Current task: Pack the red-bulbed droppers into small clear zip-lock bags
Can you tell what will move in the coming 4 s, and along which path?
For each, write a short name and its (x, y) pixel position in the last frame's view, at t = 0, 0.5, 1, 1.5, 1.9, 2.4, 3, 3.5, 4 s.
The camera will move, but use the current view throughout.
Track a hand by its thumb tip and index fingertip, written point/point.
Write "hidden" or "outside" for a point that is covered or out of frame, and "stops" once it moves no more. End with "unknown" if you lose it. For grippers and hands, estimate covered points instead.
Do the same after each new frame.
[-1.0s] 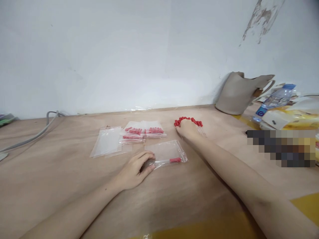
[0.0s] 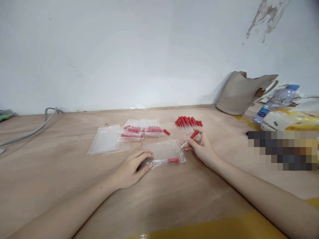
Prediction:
red-bulbed dropper: (188, 140) (184, 149) (183, 150) (178, 151) (168, 156) (164, 158) stops
red-bulbed dropper: (171, 136) (171, 136) (171, 136) (171, 136) (171, 136) (171, 136) (192, 129) (185, 142) (172, 151)
left hand: (150, 165)/(155, 160) (150, 165)/(155, 158) (150, 165)/(155, 156) (150, 165)/(155, 155) (150, 165)/(156, 155) (151, 165)/(157, 156) (151, 165)/(157, 157) (151, 165)/(157, 154) (150, 165)/(156, 151)
right hand: (187, 137)/(193, 130) (189, 146)/(189, 144) (190, 148)/(191, 148) (184, 150)/(185, 148) (176, 150)/(175, 151) (179, 138)/(179, 138) (193, 122)/(196, 114) (189, 137)/(194, 136) (179, 152)/(177, 149)

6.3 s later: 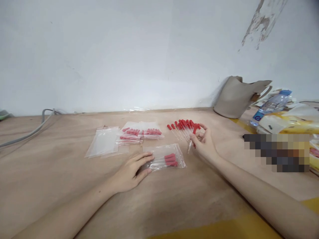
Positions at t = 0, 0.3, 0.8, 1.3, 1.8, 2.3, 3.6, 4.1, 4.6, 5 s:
red-bulbed dropper: (192, 138) (190, 140) (183, 144) (168, 154) (162, 156) stops
red-bulbed dropper: hidden hidden hidden hidden hidden (174, 129) (177, 150) (172, 151) (167, 152) (162, 153)
right hand: (190, 134)/(197, 126) (188, 137)/(195, 131) (188, 140)/(192, 138) (177, 152)/(175, 154) (179, 137)/(179, 139) (173, 130)/(171, 123) (183, 152)/(183, 147) (177, 153)/(175, 150) (174, 148)/(174, 148) (173, 148)/(170, 149)

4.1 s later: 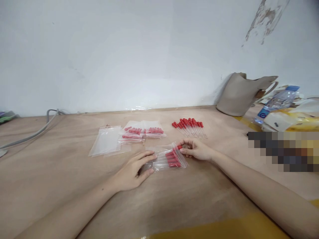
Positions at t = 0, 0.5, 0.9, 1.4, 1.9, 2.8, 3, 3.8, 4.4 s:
clear zip-lock bag: (167, 157) (168, 156) (167, 156) (168, 156) (182, 131) (160, 127) stops
clear zip-lock bag: (108, 141) (108, 141) (108, 141) (108, 141) (108, 141) (109, 137) (116, 140) (162, 161) (165, 160)
red-bulbed dropper: (167, 165) (167, 165) (167, 165) (167, 165) (183, 138) hidden hidden hidden hidden
red-bulbed dropper: (166, 162) (166, 162) (166, 162) (166, 162) (182, 134) hidden hidden hidden hidden
red-bulbed dropper: (165, 159) (165, 159) (165, 159) (165, 159) (181, 130) hidden hidden hidden hidden
red-bulbed dropper: (164, 155) (164, 155) (164, 155) (164, 155) (181, 127) hidden hidden hidden hidden
red-bulbed dropper: (174, 149) (169, 150) (165, 152) (164, 152) (180, 123) hidden hidden hidden hidden
left hand: (152, 169)/(159, 157) (152, 169)/(158, 156) (152, 169)/(158, 155) (152, 169)/(158, 155) (148, 159)/(149, 150) (108, 141)/(109, 144) unknown
right hand: (179, 151)/(177, 148) (177, 146)/(176, 146) (175, 147)/(172, 147) (173, 147)/(176, 149) (192, 124)/(188, 126) (177, 125)/(178, 126) (176, 126)/(178, 128) (186, 131)/(193, 122) (187, 139)/(191, 136)

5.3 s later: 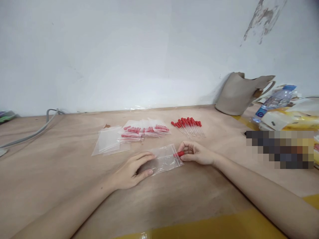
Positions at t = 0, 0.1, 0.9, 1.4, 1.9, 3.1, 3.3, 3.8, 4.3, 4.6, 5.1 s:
red-bulbed dropper: (172, 157) (172, 157) (168, 162) (163, 167) (168, 166) stops
red-bulbed dropper: hidden hidden hidden hidden hidden (193, 141) (193, 143) (183, 152) (173, 158) (167, 162) (167, 162)
left hand: (152, 172)/(158, 158) (151, 172)/(158, 159) (154, 174)/(159, 158) (153, 173)/(159, 157) (151, 171)/(158, 165) (151, 169)/(159, 164) (151, 171)/(159, 164) (152, 171)/(159, 159) (152, 171)/(160, 158) (152, 170)/(160, 159) (151, 170)/(159, 161)
right hand: (181, 160)/(181, 154) (181, 161)/(181, 155) (175, 161)/(177, 160) (174, 159)/(179, 160) (176, 155)/(180, 147) (189, 139)/(194, 129) (187, 143)/(196, 129) (189, 152)/(187, 150) (180, 159)/(178, 156) (181, 159)/(178, 161) (181, 127)/(182, 129)

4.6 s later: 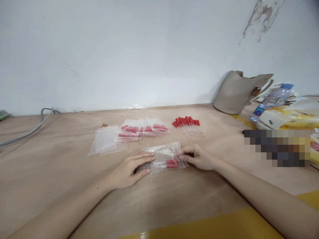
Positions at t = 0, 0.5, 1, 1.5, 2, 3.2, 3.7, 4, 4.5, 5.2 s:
red-bulbed dropper: hidden hidden hidden (190, 139) (181, 149) (170, 154) (164, 156) stops
red-bulbed dropper: hidden hidden hidden hidden hidden hidden hidden hidden (187, 124) (188, 136)
right hand: (179, 158)/(176, 160) (179, 126)/(181, 128) (176, 126)/(177, 128) (187, 136)/(194, 127) (188, 144)/(190, 142) (180, 153)/(179, 152) (173, 148)/(177, 153) (180, 141)/(185, 145) (181, 123)/(183, 127) (187, 133)/(193, 127)

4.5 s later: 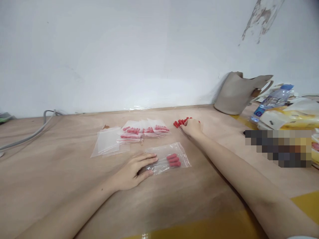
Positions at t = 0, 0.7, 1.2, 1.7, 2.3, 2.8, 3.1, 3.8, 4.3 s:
red-bulbed dropper: (188, 125) (190, 137) (180, 149) (171, 152) (165, 155) stops
red-bulbed dropper: hidden hidden hidden hidden hidden hidden hidden (194, 138) (186, 143)
right hand: (182, 124)/(184, 127) (189, 134)/(194, 128) (186, 148)/(186, 146) (179, 149)/(176, 149) (182, 139)/(181, 148) (176, 127)/(179, 127) (176, 125)/(178, 127) (194, 133)/(199, 128) (191, 136)/(192, 137)

